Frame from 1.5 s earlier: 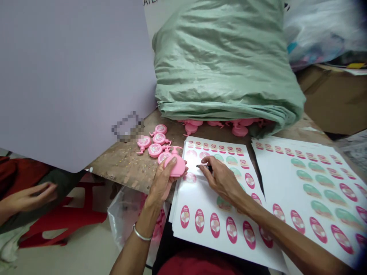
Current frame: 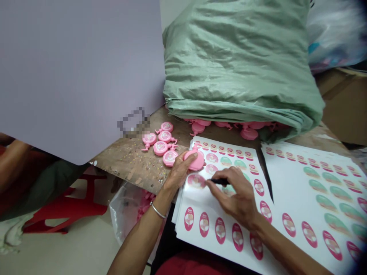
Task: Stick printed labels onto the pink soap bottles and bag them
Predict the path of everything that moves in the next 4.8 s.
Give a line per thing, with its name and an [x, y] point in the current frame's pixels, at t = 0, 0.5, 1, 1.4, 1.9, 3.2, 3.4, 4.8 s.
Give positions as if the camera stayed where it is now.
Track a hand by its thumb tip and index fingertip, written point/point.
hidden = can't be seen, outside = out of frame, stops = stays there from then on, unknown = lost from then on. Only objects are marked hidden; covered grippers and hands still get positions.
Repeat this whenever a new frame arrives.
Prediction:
pink soap bottle: [194, 160] [195, 167] [195, 167] [196, 167] [198, 168] [173, 171] [169, 158] [170, 158]
black tweezers: [219, 181] [217, 164] [217, 165] [217, 165] [218, 164] hidden hidden [226, 168]
round pink label: [197, 182] [197, 166] [196, 166] [197, 166] [199, 166] [174, 171] [169, 157] [170, 157]
left hand: [199, 154]/[198, 153] [185, 152]/[198, 156] [185, 151]/[200, 158] [185, 150]/[200, 155] [196, 157]/[203, 157] [178, 164]/[174, 165] [169, 151]/[159, 147] unknown
right hand: [209, 179]/[212, 179] [208, 164]/[206, 161] [208, 166]/[205, 162] [208, 165]/[205, 162] [209, 165]/[207, 162] [245, 139]/[253, 135] unknown

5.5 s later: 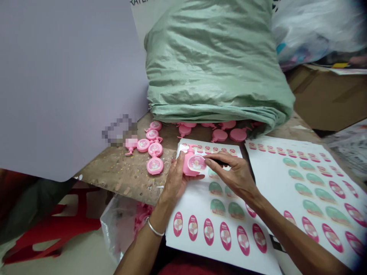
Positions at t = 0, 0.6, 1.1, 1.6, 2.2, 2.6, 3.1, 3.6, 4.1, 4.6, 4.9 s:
pink soap bottle: [155, 165] [155, 165] [155, 165] [155, 165] [138, 154] [138, 161] stops
pink soap bottle: [193, 163] [194, 167] [194, 166] [194, 171] [154, 160] [153, 170] stops
pink soap bottle: hidden hidden hidden hidden [218, 132] [195, 165] [181, 154] [183, 153] [185, 156] [188, 160] [188, 160]
black tweezers: [217, 160] [215, 164] [215, 163] [208, 152] [204, 157] [202, 160] [199, 163] [197, 166] [212, 155] [209, 159] [208, 159]
round pink label: [197, 163] [195, 165] [195, 165] [194, 170] [169, 169] [153, 169] stops
round pink label: [186, 167] [186, 167] [186, 167] [186, 167] [186, 167] [186, 167] [185, 166] [184, 165] [192, 156] [188, 160] [187, 159]
left hand: [185, 152]/[194, 153] [183, 152]/[196, 154] [183, 151]/[197, 154] [193, 162]/[194, 159] [162, 151]/[158, 144] [199, 159]/[203, 157] [186, 149]/[183, 147] [187, 147]/[185, 146] [177, 146]/[187, 148] [177, 150]/[191, 151] [176, 149]/[191, 151]
right hand: [208, 160]/[206, 161] [204, 163]/[201, 161] [204, 163]/[201, 159] [198, 158]/[206, 143] [220, 138]/[216, 129] [203, 165]/[205, 172] [196, 163]/[198, 166] [192, 166]/[196, 169] [201, 155]/[198, 152] [198, 158]/[196, 154] [198, 158]/[196, 155]

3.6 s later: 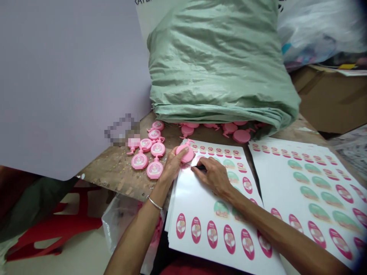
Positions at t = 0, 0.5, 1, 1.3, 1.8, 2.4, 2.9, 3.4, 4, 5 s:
pink soap bottle: [185, 154] [187, 158] [191, 163] [190, 163] [190, 162] [198, 167] [147, 148] [158, 152] stops
pink soap bottle: hidden hidden hidden hidden hidden hidden [243, 134] [204, 165] [192, 164] [196, 163]
black tweezers: [200, 167] [215, 157] [213, 160] [212, 161] [212, 161] [210, 150] [211, 154] [212, 157] [215, 159] [222, 160]
round pink label: [186, 167] [195, 157] [191, 161] [190, 160] [191, 161] [197, 164] hidden hidden hidden hidden
left hand: [189, 148]/[187, 147] [179, 147]/[189, 149] [179, 151]/[193, 152] [178, 150]/[194, 152] [178, 149]/[194, 152] [202, 166]/[200, 158] [148, 144]/[141, 142] [208, 154]/[209, 154] [195, 156]/[193, 157] [191, 153]/[197, 153]
right hand: [194, 168]/[198, 170] [204, 156]/[201, 153] [201, 159]/[199, 155] [201, 159]/[198, 156] [201, 159]/[198, 155] [195, 159]/[203, 139] [237, 136]/[251, 132] [208, 165]/[210, 150] [212, 159]/[212, 161] [210, 157]/[208, 157]

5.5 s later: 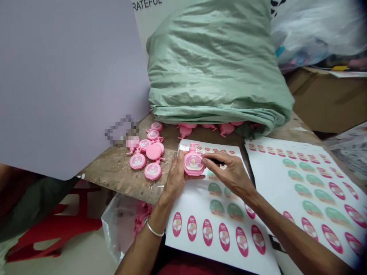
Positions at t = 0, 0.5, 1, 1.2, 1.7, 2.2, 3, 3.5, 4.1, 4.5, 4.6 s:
pink soap bottle: [194, 163] [193, 163] [192, 163] [192, 163] [149, 155] [127, 182] stops
pink soap bottle: hidden hidden hidden hidden [228, 128] [197, 179] [176, 162] [178, 163] [178, 162] [187, 166] [187, 165]
black tweezers: [216, 161] [215, 160] [214, 160] [221, 147] [215, 150] [209, 153] [196, 155] [196, 154] [210, 150] [210, 159] [210, 160]
round pink label: [194, 162] [193, 161] [192, 161] [193, 161] [159, 172] [126, 181] stops
round pink label: [186, 156] [186, 156] [186, 156] [186, 156] [186, 156] hidden hidden [186, 157] [190, 152] [188, 165] [187, 164]
left hand: [183, 151]/[194, 150] [182, 149]/[194, 150] [193, 155]/[193, 150] [201, 165]/[196, 152] [155, 145]/[149, 139] [199, 168]/[201, 160] [178, 155]/[179, 154] [180, 155]/[180, 155] [174, 154]/[180, 153] [174, 155]/[190, 154] [174, 154]/[189, 153]
right hand: [203, 160]/[201, 159] [202, 159]/[200, 157] [204, 159]/[202, 157] [201, 156]/[207, 141] [222, 128]/[226, 132] [208, 156]/[214, 164] [195, 154]/[196, 156] [191, 154]/[196, 155] [197, 149]/[195, 149] [196, 160]/[194, 157] [196, 160]/[193, 157]

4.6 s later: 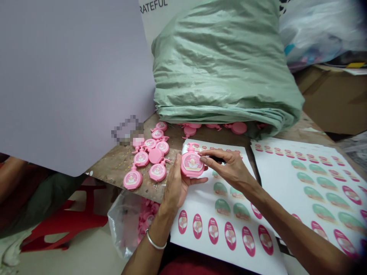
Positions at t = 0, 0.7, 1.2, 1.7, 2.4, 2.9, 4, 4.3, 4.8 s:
pink soap bottle: [158, 134] [158, 134] [158, 134] [158, 134] [158, 134] [158, 134] [158, 134] [153, 131] [143, 151]
pink soap bottle: [138, 142] [138, 142] [138, 142] [138, 142] [138, 142] [138, 142] [138, 142] [131, 142] [135, 159]
pink soap bottle: [150, 144] [150, 144] [150, 144] [150, 144] [150, 144] [150, 144] [150, 144] [150, 144] [135, 178]
pink soap bottle: [162, 147] [162, 147] [162, 147] [162, 147] [162, 147] [162, 147] [162, 147] [162, 147] [150, 187]
pink soap bottle: [192, 164] [192, 163] [192, 163] [192, 163] [187, 161] [155, 172] hidden hidden hidden
black tweezers: [216, 159] [215, 158] [215, 158] [215, 157] [214, 151] [213, 164] [221, 162] stops
round pink label: [193, 163] [192, 162] [192, 162] [192, 161] [188, 160] [154, 171] hidden hidden hidden
left hand: [179, 153]/[195, 152] [178, 152]/[193, 151] [179, 151]/[193, 151] [179, 151]/[193, 151] [189, 156]/[189, 152] [153, 164]/[154, 167] [105, 210]/[113, 207] [116, 144]/[118, 141] [115, 151]/[125, 152]
right hand: [201, 159]/[199, 156] [199, 158]/[197, 156] [200, 158]/[197, 155] [200, 158]/[198, 155] [199, 155]/[207, 143] [213, 159]/[213, 160] [139, 208]/[127, 190] [148, 132]/[151, 122] [129, 158]/[132, 151]

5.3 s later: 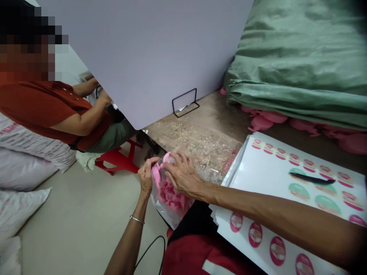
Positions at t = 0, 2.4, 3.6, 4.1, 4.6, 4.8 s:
black tweezers: [312, 180] [312, 180] [312, 180] [312, 180] [318, 179] [328, 179]
green woven sack: [304, 57] outside outside outside outside outside
left hand: [151, 160]/[160, 161] [278, 107]/[276, 106] [276, 52]/[263, 60] [262, 57]/[263, 60] [288, 132]/[289, 131] [318, 141]/[326, 134]

